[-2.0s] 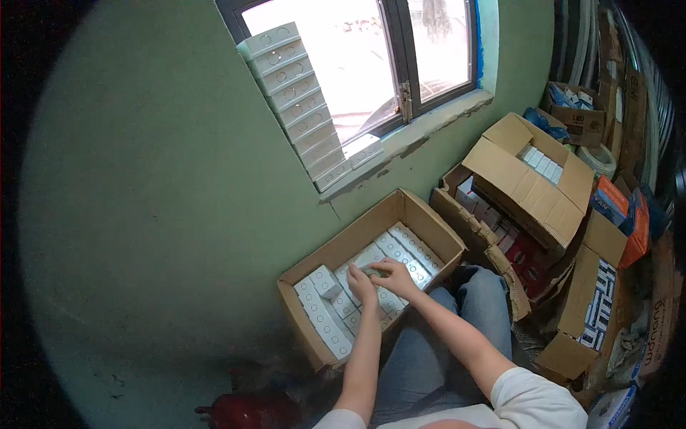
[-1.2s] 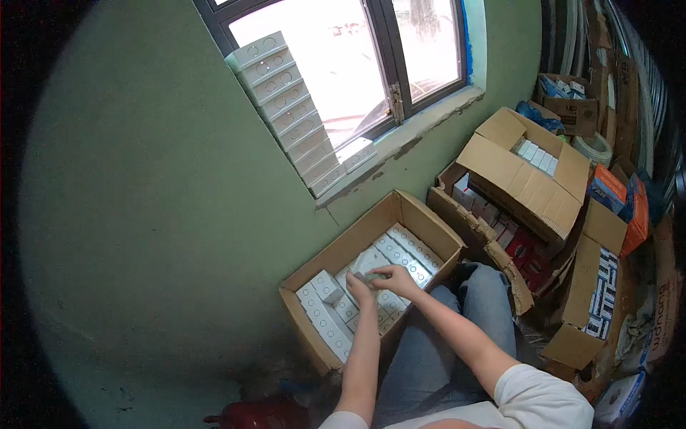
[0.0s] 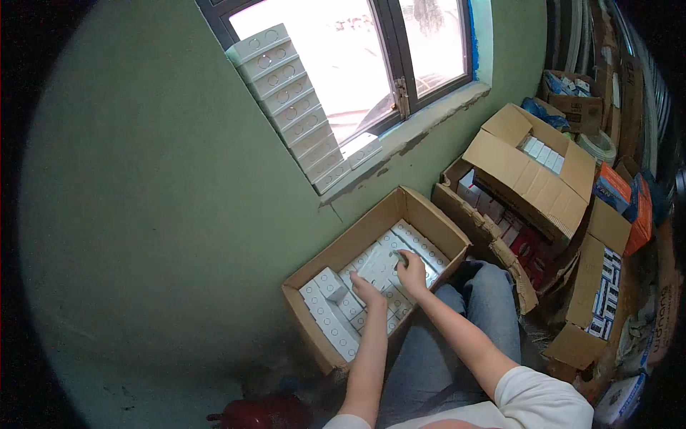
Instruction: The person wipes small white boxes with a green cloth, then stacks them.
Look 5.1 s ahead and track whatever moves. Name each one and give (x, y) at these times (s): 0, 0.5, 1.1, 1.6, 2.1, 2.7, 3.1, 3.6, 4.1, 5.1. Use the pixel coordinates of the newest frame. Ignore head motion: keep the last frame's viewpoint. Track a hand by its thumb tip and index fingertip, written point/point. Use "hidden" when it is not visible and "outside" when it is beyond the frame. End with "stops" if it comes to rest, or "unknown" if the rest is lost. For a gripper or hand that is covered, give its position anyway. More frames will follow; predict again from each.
green cloth: (402, 258) (392, 265) (398, 262) (396, 263) (381, 276) (384, 270) (378, 274) (377, 269) (381, 262) (397, 255)
left hand: (348, 271)/(361, 275) (347, 273)/(362, 283) (354, 271)/(367, 277) (355, 273)/(368, 280) (351, 273)/(366, 280) (348, 269)/(366, 281) (348, 266)/(365, 267) (349, 265)/(365, 265) (346, 264)/(368, 271) (366, 268)/(383, 279)
right hand: (402, 262)/(400, 251) (389, 270)/(394, 258) (394, 270)/(398, 258) (395, 271)/(397, 260) (383, 283)/(381, 270) (385, 276)/(383, 264) (381, 281)/(380, 268) (381, 277)/(377, 266) (385, 267)/(382, 257) (399, 262)/(400, 248)

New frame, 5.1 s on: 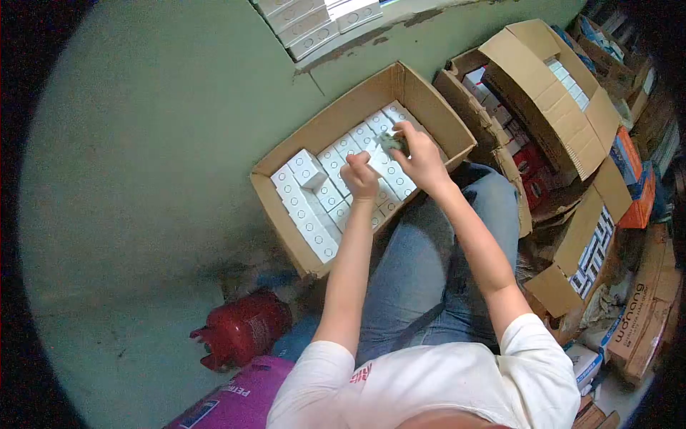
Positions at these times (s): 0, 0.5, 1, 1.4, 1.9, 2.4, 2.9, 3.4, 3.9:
green cloth: (392, 142) (375, 161) (366, 161) (383, 155) (389, 150) (413, 121) (384, 144) (384, 155) (385, 162)
small white plastic box: (381, 159) (377, 153) (372, 150) (374, 159) (375, 160) (393, 147) (375, 163) stops
left hand: (350, 154)/(371, 169) (342, 156)/(362, 170) (329, 160)/(358, 171) (345, 156)/(362, 169) (344, 151)/(364, 165) (391, 148)/(386, 142) (355, 145)/(371, 155) (334, 148)/(354, 161) (338, 144)/(361, 165)
right hand: (393, 150)/(396, 133) (380, 170)/(383, 160) (376, 172)/(379, 163) (385, 162)/(391, 153) (389, 157)/(395, 149) (410, 120)/(410, 116) (382, 150)/(380, 140) (385, 163)/(382, 151) (389, 172)/(387, 158)

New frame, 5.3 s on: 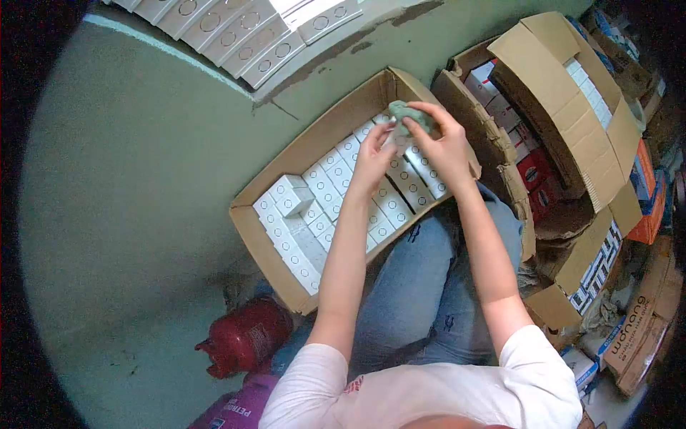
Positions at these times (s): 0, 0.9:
green cloth: (409, 117) (372, 150)
small white plastic box: (399, 137) (382, 133)
left hand: (396, 146)/(392, 121) (334, 136)/(369, 144)
right hand: (410, 123)/(413, 106) (387, 163)/(380, 143)

